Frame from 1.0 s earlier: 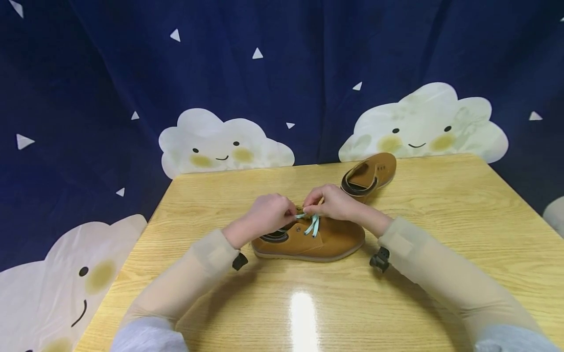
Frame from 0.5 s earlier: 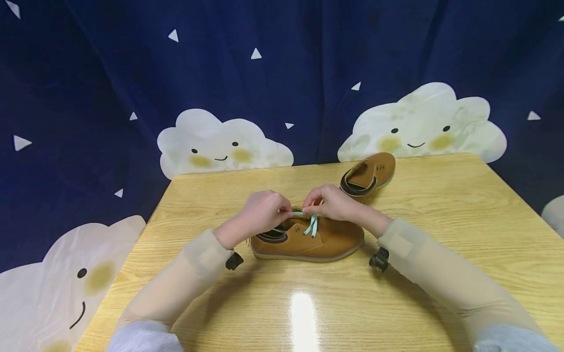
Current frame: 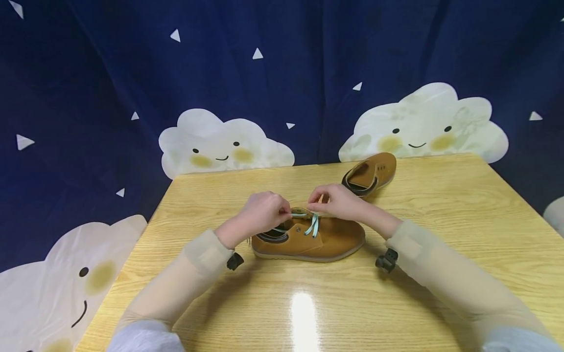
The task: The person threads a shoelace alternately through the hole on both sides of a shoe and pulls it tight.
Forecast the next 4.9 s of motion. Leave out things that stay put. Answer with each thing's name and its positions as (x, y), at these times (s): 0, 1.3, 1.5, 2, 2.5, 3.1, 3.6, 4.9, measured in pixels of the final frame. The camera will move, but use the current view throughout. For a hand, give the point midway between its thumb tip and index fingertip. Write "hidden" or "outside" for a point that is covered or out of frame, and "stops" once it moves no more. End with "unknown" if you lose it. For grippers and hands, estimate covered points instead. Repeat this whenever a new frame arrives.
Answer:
mint green shoelace: (310, 221) (310, 222) (311, 222) (310, 221) (309, 220) (306, 216) (302, 213) (312, 218)
left hand: (292, 218) (291, 219) (289, 218) (285, 220) (276, 219) (265, 201) (279, 188) (295, 233)
right hand: (311, 208) (316, 215) (314, 213) (307, 212) (306, 213) (298, 207) (287, 195) (317, 181)

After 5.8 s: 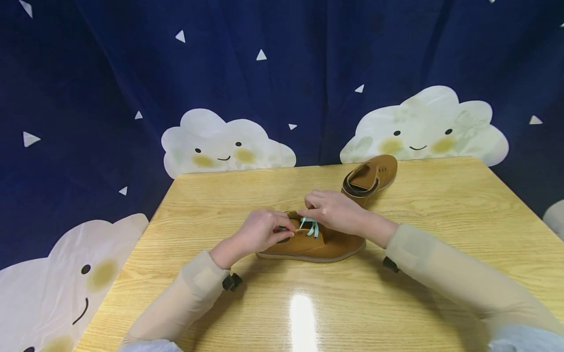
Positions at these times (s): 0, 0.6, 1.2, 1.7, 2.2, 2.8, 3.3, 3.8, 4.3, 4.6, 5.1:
mint green shoelace: (311, 224) (312, 229) (310, 232) (310, 232) (312, 233) (310, 229) (306, 232) (300, 234) (296, 236) stops
left hand: (297, 235) (296, 235) (297, 233) (299, 235) (304, 236) (304, 237) (302, 243) (299, 250) (284, 272) (275, 280) (271, 271)
right hand: (305, 214) (304, 218) (302, 221) (305, 222) (308, 221) (305, 220) (305, 229) stops

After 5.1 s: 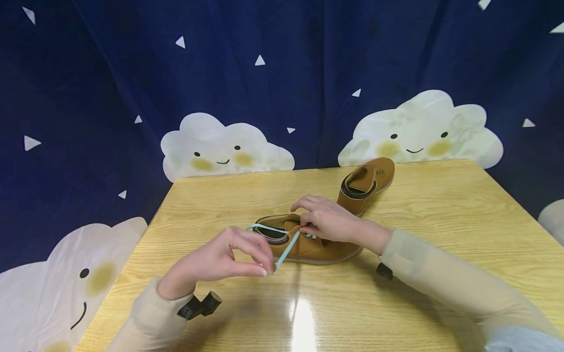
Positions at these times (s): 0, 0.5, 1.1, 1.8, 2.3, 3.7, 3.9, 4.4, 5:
left hand: (271, 274) (277, 259) (278, 282) (254, 216) (254, 234) (260, 201) (265, 197) (277, 208) (291, 225)
right hand: (306, 231) (305, 231) (305, 231) (304, 231) (305, 231) (305, 218) stops

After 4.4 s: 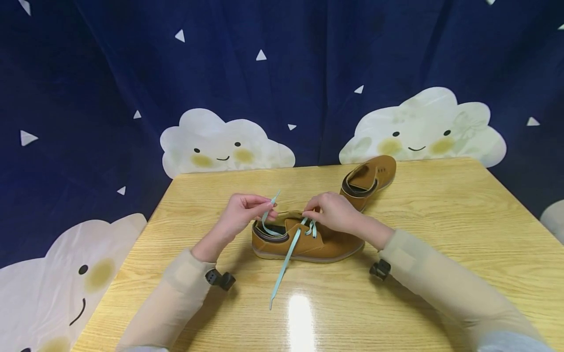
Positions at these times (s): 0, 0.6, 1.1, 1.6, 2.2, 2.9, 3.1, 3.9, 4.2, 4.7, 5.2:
mint green shoelace: (298, 233) (298, 232) (299, 232) (299, 232) (299, 232) (298, 231) (298, 230) (300, 226) (300, 227) (301, 224) (302, 221)
left hand: (277, 205) (291, 223) (294, 224) (299, 221) (300, 221) (298, 220) (293, 217) (274, 214) stops
right hand: (306, 216) (306, 214) (306, 215) (308, 210) (303, 210) (302, 205) (304, 202) (315, 189) (320, 184) (339, 166) (348, 159)

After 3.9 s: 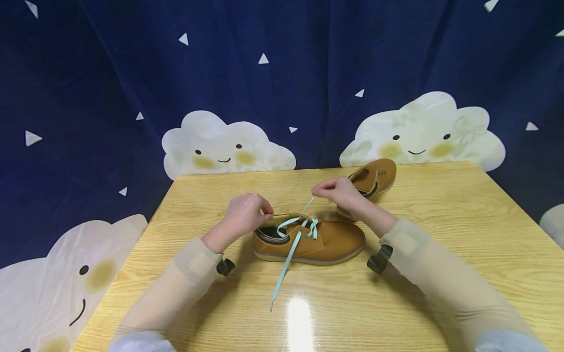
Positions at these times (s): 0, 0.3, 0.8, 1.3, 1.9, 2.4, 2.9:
right hand: (316, 191) (320, 187) (339, 169) (348, 162) (352, 161) (359, 159) (336, 157)

